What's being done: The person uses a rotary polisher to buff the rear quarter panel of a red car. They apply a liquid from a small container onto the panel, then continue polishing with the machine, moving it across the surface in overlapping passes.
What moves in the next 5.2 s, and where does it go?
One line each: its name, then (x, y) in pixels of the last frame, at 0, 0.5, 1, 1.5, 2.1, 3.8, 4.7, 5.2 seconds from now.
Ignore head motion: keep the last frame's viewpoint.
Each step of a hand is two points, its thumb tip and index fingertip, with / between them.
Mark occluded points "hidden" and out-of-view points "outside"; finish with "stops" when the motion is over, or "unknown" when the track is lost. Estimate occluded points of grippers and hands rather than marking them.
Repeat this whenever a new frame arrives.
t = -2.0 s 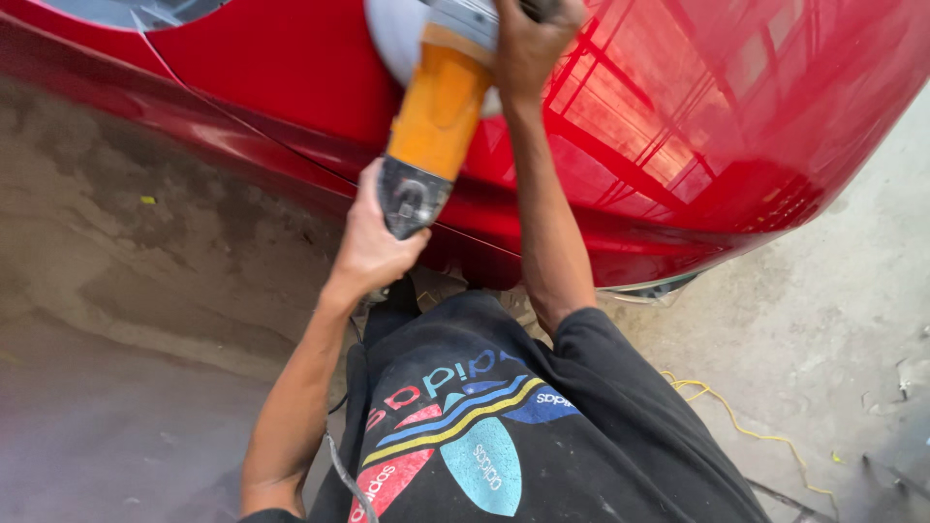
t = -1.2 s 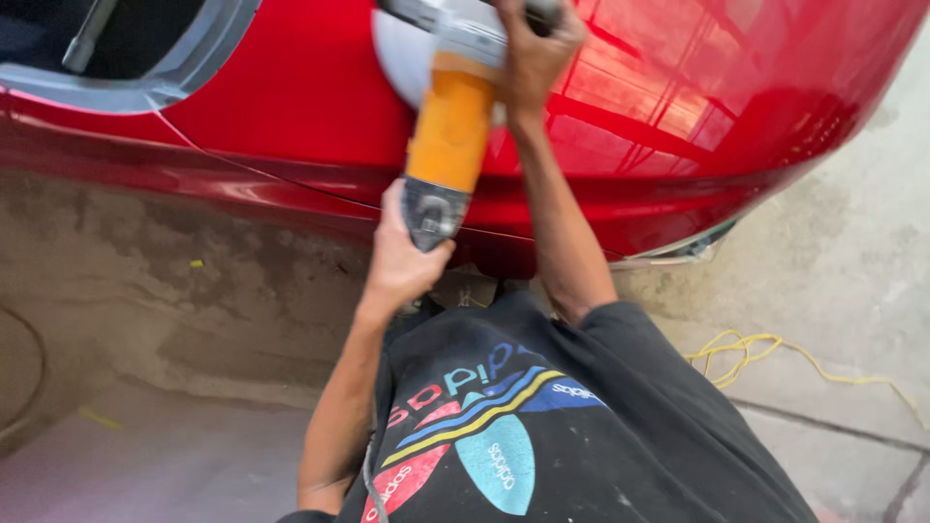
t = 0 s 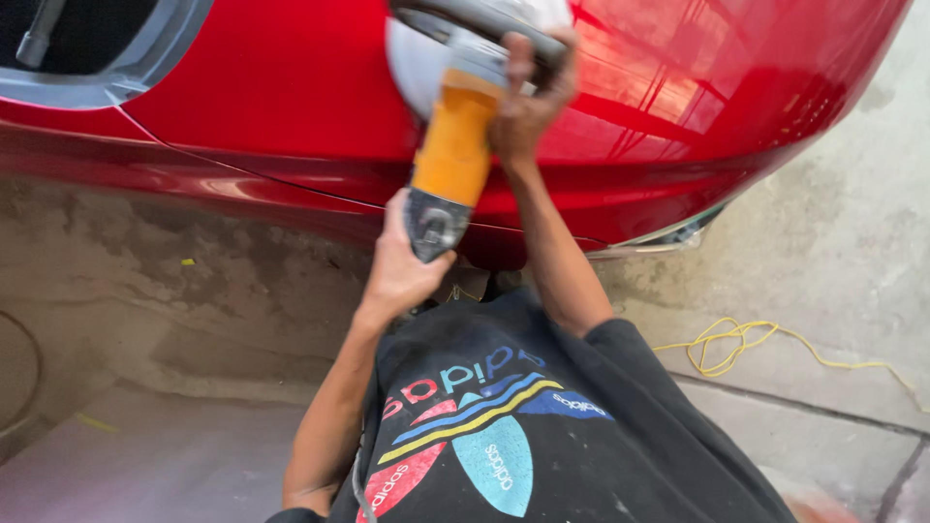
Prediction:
orange rotary polisher with white pad: (465, 105) (357, 81) (577, 79) outside (383, 1) (346, 102) (327, 87) (404, 106)
left hand: (452, 244)/(411, 175) (392, 232)/(348, 186) (537, 224)/(505, 151) (444, 117)/(404, 62) (416, 165)/(358, 108) (380, 166)/(317, 117) (356, 143)/(307, 88) (412, 171)/(375, 110)
right hand: (519, 45)/(535, 39) (375, 155)/(402, 101) (581, 118)/(544, 90) outside (397, 35)/(358, 27) (371, 38)/(351, 66) unknown

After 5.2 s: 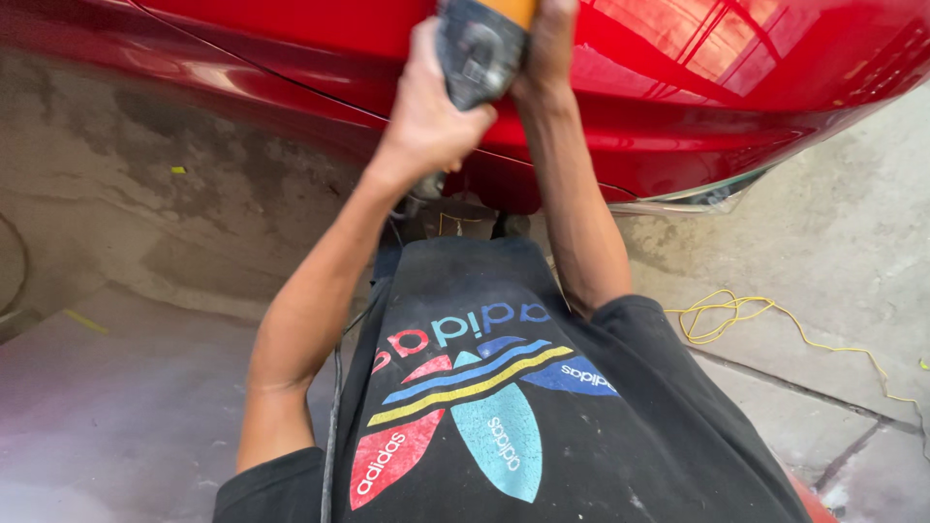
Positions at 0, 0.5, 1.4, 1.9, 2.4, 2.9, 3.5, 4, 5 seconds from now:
orange rotary polisher with white pad: (487, 22) (485, 39) (545, 133) (424, 109) (319, 63) (514, 80) outside outside outside
left hand: (486, 105)/(454, 23) (477, 138)/(444, 57) (485, 244)/(461, 176) (418, 242)/(385, 187) (378, 220)/(344, 192) (490, 227)/(463, 159) (461, 105)/(426, 43) (596, 105)/(582, 30) (521, 61)/outside
right hand: outside (533, 3)/(478, 3) (546, 163)/(512, 122) (419, 152)/(404, 123) (328, 116)/(333, 71) (507, 120)/(477, 95) outside outside (411, 251)/(393, 219)

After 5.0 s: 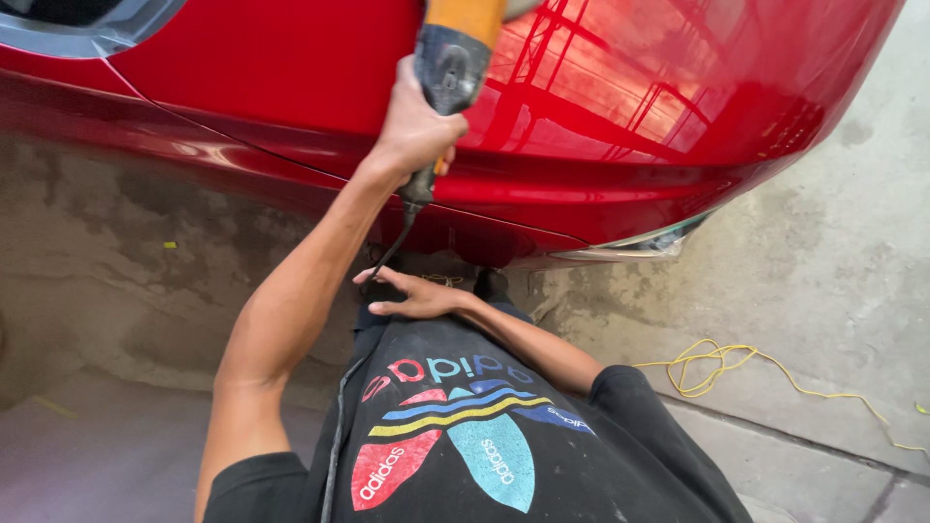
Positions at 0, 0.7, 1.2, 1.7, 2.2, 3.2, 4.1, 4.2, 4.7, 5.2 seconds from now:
orange rotary polisher with white pad: (465, 17) outside outside (364, 31) (395, 10) (385, 20) (332, 72) (327, 67) (484, 60) (356, 62)
left hand: (459, 125)/(430, 62) outside (462, 60)/(435, 4) (395, 4)/(386, 5) (410, 79)/(381, 27) (405, 83)/(382, 48) (356, 17)/(353, 24) (343, 0)/(341, 10) (473, 133)/(454, 72) (388, 21)/(379, 22)
right hand: (372, 309)/(355, 280) (384, 295)/(366, 287) (382, 352)/(355, 329) (394, 360)/(362, 290) (392, 361)/(351, 324) (397, 358)/(357, 323) (399, 360)/(363, 304) (401, 359)/(365, 302) (397, 362)/(358, 327) (398, 360)/(364, 298)

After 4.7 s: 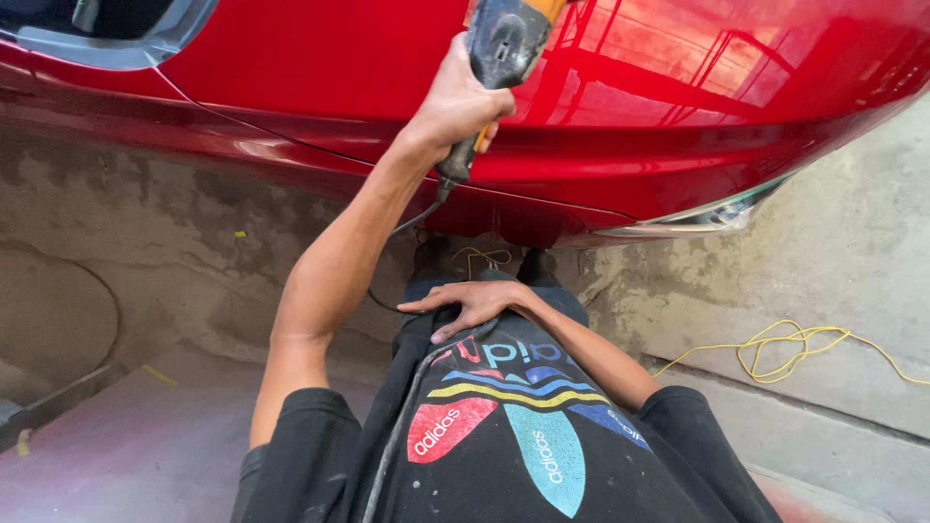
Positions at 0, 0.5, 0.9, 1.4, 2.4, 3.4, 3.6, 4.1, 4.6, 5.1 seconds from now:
orange rotary polisher with white pad: (516, 22) (385, 40) outside outside outside outside outside outside outside outside
left hand: (506, 104)/(485, 39) outside (399, 55)/(382, 16) (388, 92)/(367, 53) (433, 158)/(418, 130) (450, 52)/(437, 29) (472, 42)/(459, 7) (442, 8)/outside (439, 32)/outside (434, 24)/outside
right hand: (438, 344)/(401, 310) (439, 342)/(406, 281) (438, 340)/(403, 310) (435, 340)/(401, 313) (440, 329)/(413, 311) (498, 353)/(462, 337) (500, 348)/(463, 332) (500, 344)/(465, 328) (495, 347)/(459, 331) (490, 344)/(455, 326)

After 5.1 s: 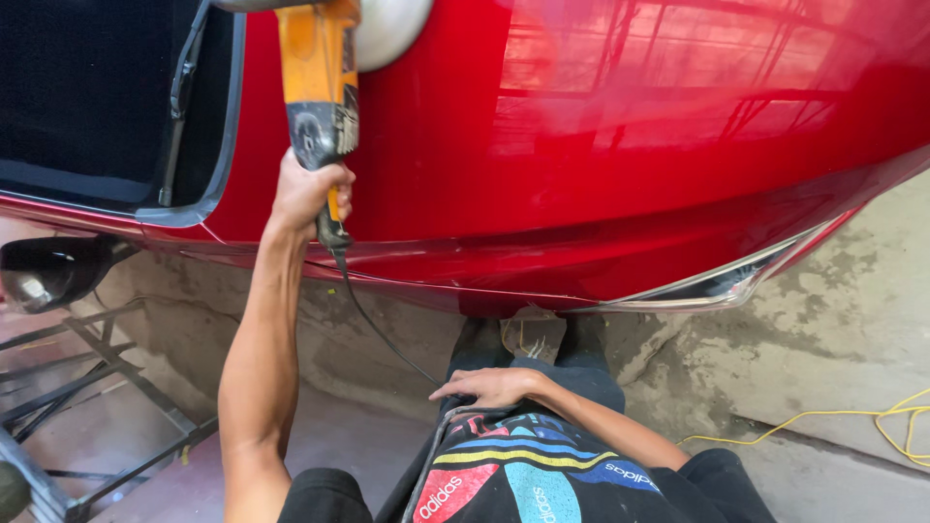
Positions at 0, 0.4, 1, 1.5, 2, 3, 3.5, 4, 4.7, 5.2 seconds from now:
orange rotary polisher with white pad: (320, 44) (254, 45) (443, 137) (310, 75) (381, 96) (426, 213) (324, 250) (546, 260) (348, 241) (465, 221)
left hand: (349, 174)/(339, 157) (309, 150)/(301, 142) (422, 280)/(415, 235) (354, 176)/(339, 159) (394, 227)/(381, 205) (438, 336)/(423, 297) (384, 351)/(366, 333) (500, 375)/(489, 325) (399, 355)/(380, 325) (457, 338)/(434, 303)
right hand: (454, 418)/(432, 397) (437, 417)/(422, 396) (449, 409)/(443, 389) (447, 388)/(444, 365) (447, 392)/(442, 369) (412, 204)/(450, 189) (285, 232)/(327, 220) (585, 251)/(605, 266) (320, 220)/(364, 215) (526, 166)/(532, 163)

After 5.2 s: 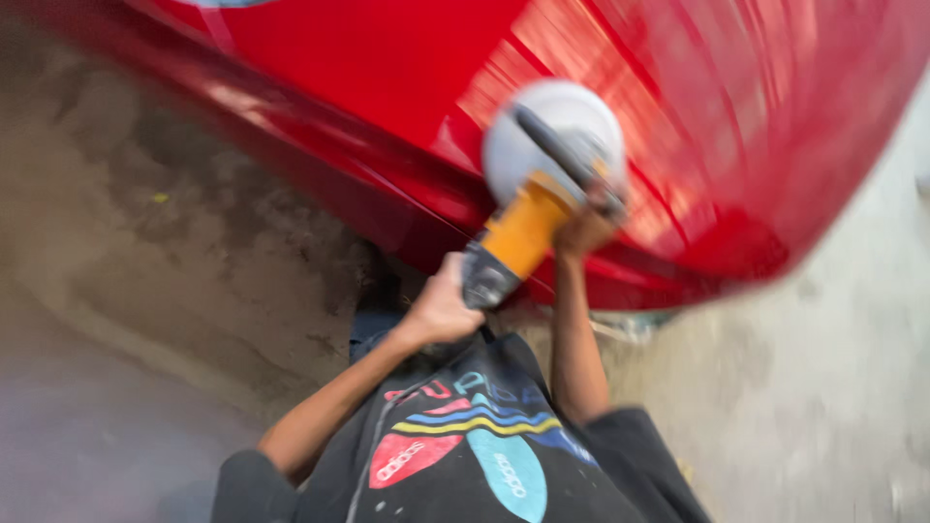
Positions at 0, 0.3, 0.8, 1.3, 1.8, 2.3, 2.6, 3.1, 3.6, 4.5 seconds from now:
orange rotary polisher with white pad: (541, 200) (560, 231) (377, 271) (113, 347) outside outside outside outside outside outside
left hand: (488, 298)/(474, 258) (493, 332)/(486, 281) (363, 377)/(349, 329) (154, 446)/(119, 408) (26, 339)/outside outside outside outside outside unknown
right hand: (606, 185)/(606, 186) (632, 210)/(624, 226) (365, 246)/(385, 235) (76, 327)/(122, 313) outside outside outside outside outside outside

